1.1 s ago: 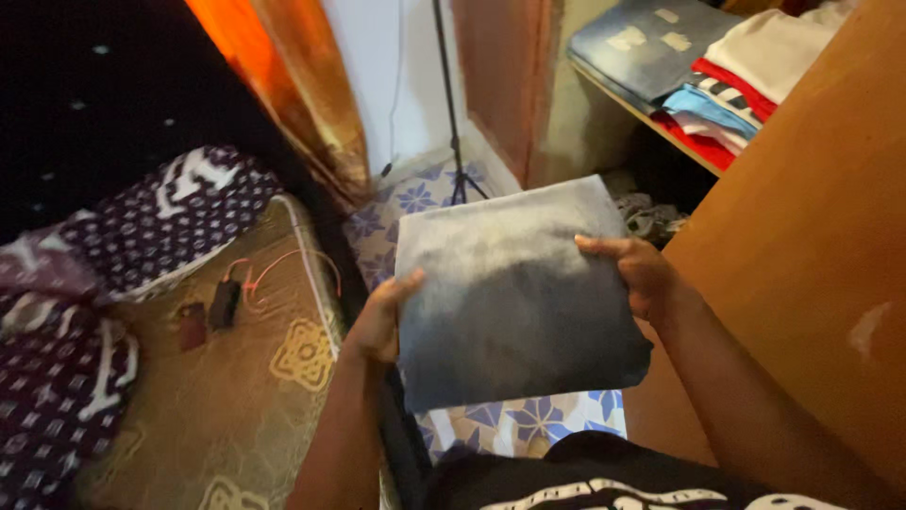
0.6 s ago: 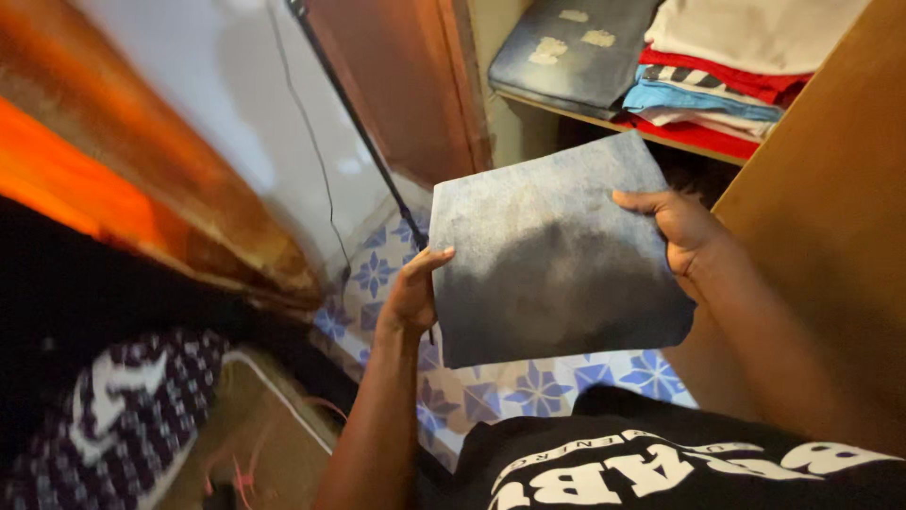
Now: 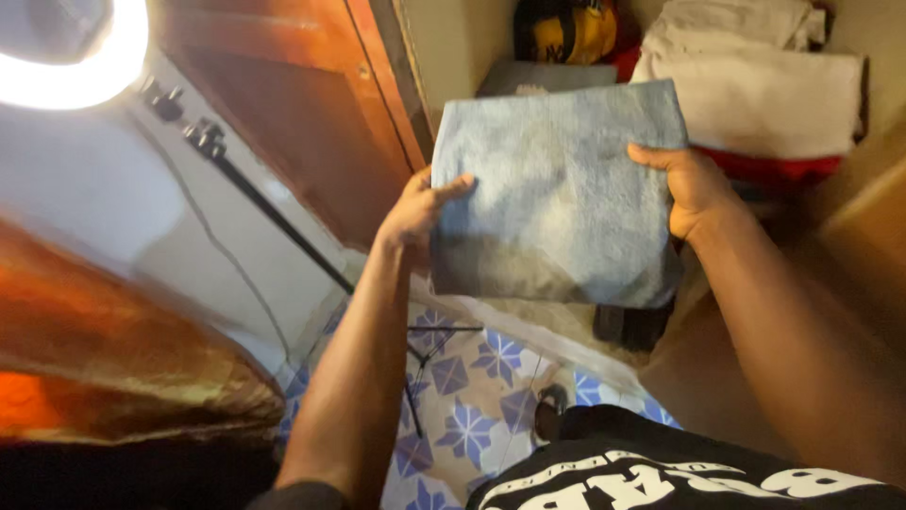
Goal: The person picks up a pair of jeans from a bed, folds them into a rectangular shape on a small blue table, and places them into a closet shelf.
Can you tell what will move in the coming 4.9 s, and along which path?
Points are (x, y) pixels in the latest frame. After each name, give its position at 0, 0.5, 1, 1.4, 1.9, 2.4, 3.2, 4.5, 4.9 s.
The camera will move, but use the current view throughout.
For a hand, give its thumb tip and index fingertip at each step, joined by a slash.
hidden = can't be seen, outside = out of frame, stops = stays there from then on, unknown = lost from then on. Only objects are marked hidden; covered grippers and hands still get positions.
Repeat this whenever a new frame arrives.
folded light blue jeans: (556, 195) (551, 134) (560, 94) (557, 94) (566, 97) (564, 100) (560, 79) (513, 85) (513, 85)
left hand: (473, 176)/(476, 169) (487, 149)/(467, 151) (493, 110)/(470, 103) (492, 109)/(468, 97) (500, 168)/(490, 188) (487, 159)/(489, 174) (474, 145)/(479, 161) (488, 151)/(493, 166) (481, 153)/(487, 170)
right hand: (630, 151)/(615, 145) (579, 115)/(578, 130) (586, 99)/(597, 104) (588, 91)/(607, 88) (611, 74)/(643, 62) (615, 75)/(655, 60) (537, 113)/(555, 70) (514, 102)/(525, 71) (523, 102)/(543, 62)

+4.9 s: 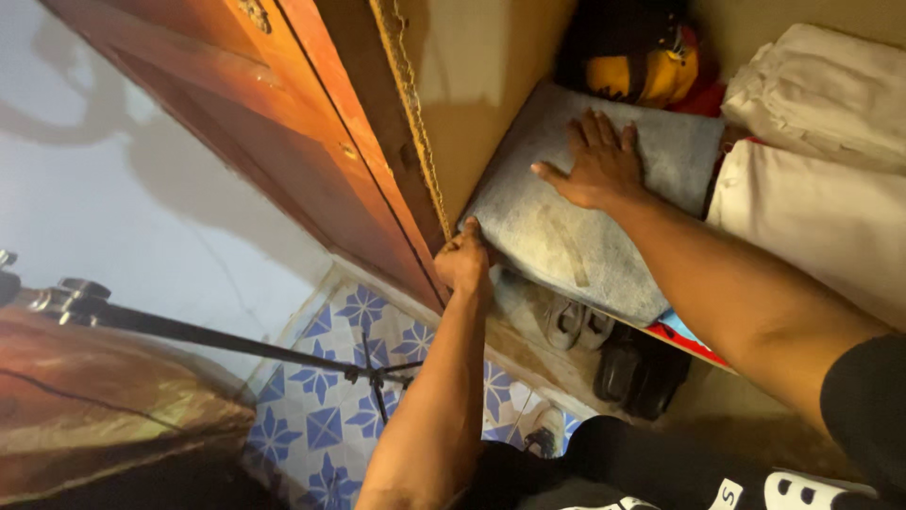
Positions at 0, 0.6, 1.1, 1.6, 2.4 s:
left hand: (470, 218)/(474, 242) (533, 172)/(498, 120) (524, 174)/(484, 129) (509, 203)/(486, 159) (462, 217)/(446, 148)
right hand: (537, 167)/(573, 116) (541, 168)/(608, 117) (530, 166)/(594, 125) (521, 204)/(556, 159) (510, 198)/(537, 154)

